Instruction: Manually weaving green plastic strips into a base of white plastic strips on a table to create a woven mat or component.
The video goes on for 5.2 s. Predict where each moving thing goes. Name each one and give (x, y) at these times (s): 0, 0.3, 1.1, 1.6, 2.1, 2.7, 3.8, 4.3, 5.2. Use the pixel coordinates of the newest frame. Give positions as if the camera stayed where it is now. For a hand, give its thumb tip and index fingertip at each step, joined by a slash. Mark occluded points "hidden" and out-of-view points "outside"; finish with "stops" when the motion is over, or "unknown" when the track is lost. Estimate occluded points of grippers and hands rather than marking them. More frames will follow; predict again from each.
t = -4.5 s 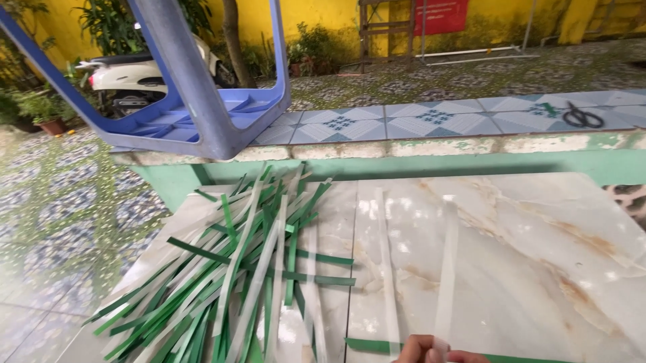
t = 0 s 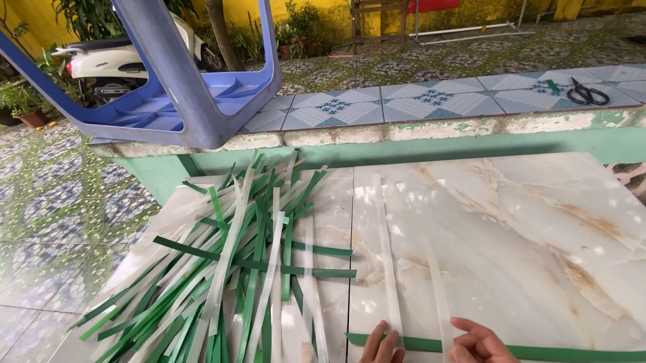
translucent white plastic strip: (441, 308) (431, 264) (405, 264) (401, 269) (401, 270) (399, 271) (394, 272) stops
left hand: (398, 351)/(396, 333) (399, 358)/(391, 325) (377, 350)/(394, 323) (386, 346)/(400, 336) (385, 348)/(396, 329) (398, 354)/(395, 328) outside/(378, 339) (384, 345)/(384, 339) (400, 351)/(387, 342)
right hand: (456, 345)/(452, 319) (435, 316)/(435, 299) (414, 314)/(415, 301) (412, 323)/(407, 313) (406, 349)/(408, 303) (409, 358)/(403, 325) outside/(390, 313) outside/(393, 317) (398, 360)/(392, 316)

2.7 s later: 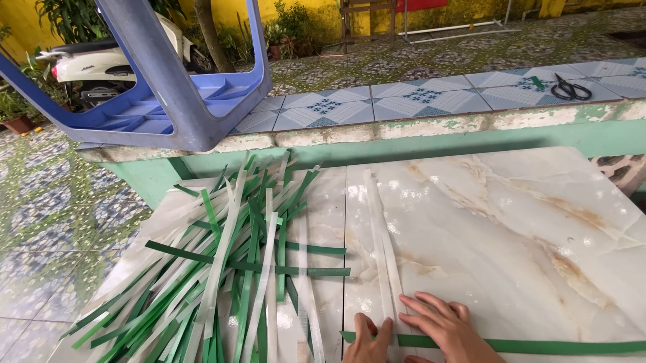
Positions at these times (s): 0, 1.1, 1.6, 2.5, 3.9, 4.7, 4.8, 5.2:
left hand: (393, 349)/(389, 324) outside/(372, 335) (378, 341)/(378, 335) (394, 346)/(382, 337) (254, 347)/(254, 337) (257, 306)/(259, 311) (252, 301)/(255, 308) (256, 291)/(254, 297)
right hand: (402, 352)/(396, 320) (386, 362)/(383, 309) (394, 359)/(387, 312) (392, 355)/(385, 312) (431, 325)/(423, 311) stops

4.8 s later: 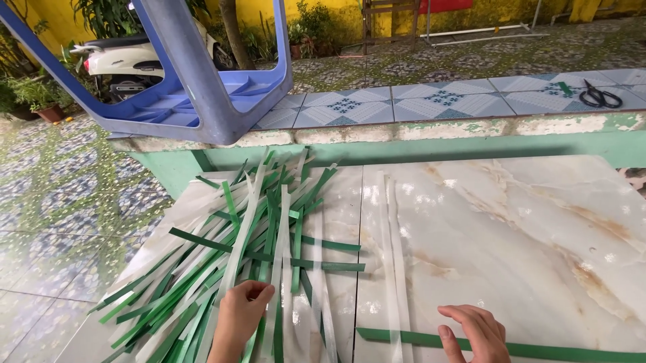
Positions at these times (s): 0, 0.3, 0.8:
translucent white plastic strip: (287, 276) (287, 276) (319, 273)
left hand: (270, 288)/(272, 296) (274, 279)/(271, 285) (323, 283)/(322, 291)

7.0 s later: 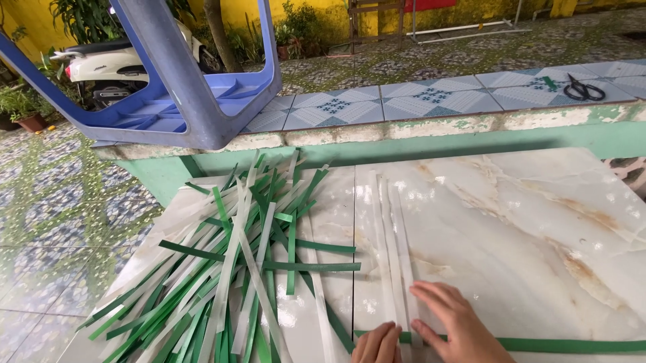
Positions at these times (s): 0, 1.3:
right hand: (411, 322)/(408, 287) (414, 329)/(403, 299)

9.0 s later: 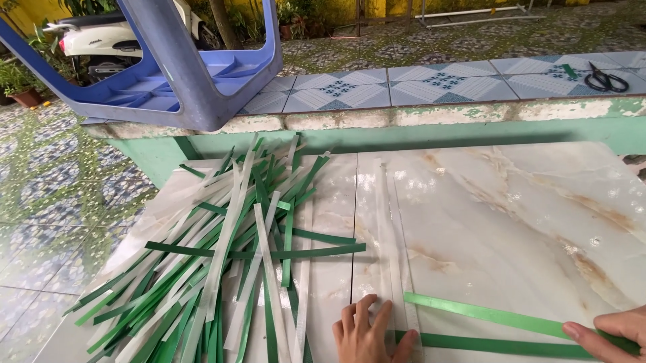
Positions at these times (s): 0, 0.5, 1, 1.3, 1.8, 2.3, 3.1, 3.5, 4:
light green plastic strip: hidden (533, 315) (528, 306) (526, 302) (511, 287) (496, 308) (505, 325) (499, 325) (499, 325)
left hand: (416, 330)/(390, 307) (418, 332)/(390, 309) (418, 331)/(392, 311) (418, 332)/(391, 311) (418, 332)/(391, 311) (416, 332)/(387, 316) (410, 325)/(369, 291) (350, 329)/(359, 288) (421, 344)/(420, 340)

